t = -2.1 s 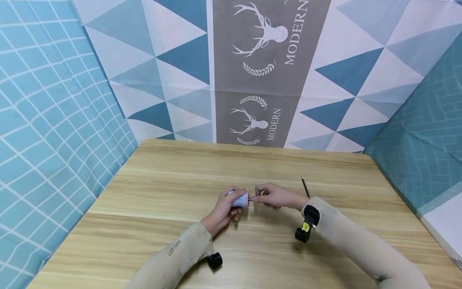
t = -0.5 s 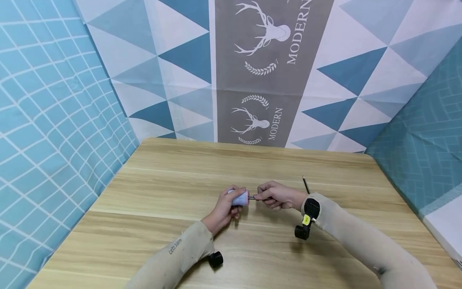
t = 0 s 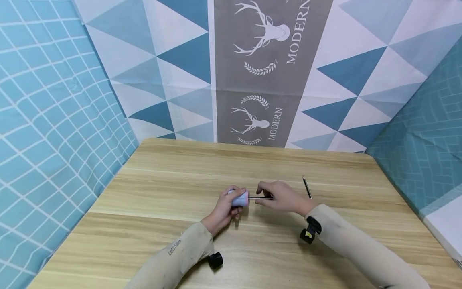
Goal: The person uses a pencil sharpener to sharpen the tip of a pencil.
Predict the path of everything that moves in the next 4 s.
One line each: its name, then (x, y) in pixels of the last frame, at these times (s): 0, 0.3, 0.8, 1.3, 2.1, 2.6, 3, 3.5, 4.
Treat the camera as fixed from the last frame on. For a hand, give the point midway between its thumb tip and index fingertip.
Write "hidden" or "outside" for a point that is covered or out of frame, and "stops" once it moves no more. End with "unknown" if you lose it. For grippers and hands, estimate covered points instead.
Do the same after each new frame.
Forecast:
black striped pencil: (265, 198) (264, 198) (264, 199) (265, 200) (265, 200) (268, 200) (273, 200) (277, 198) (301, 181)
right hand: (254, 204) (258, 199) (253, 203) (256, 201) (250, 201) (260, 202) (265, 202) (270, 198) (295, 179)

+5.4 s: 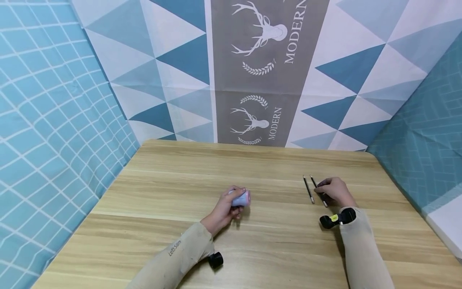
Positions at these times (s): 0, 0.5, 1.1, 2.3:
lavender and pink pencil sharpener: (240, 198) (238, 194) (223, 169) (202, 177)
left hand: (239, 194) (235, 186) (216, 162) (197, 175)
right hand: (315, 191) (315, 192) (316, 189) (303, 183)

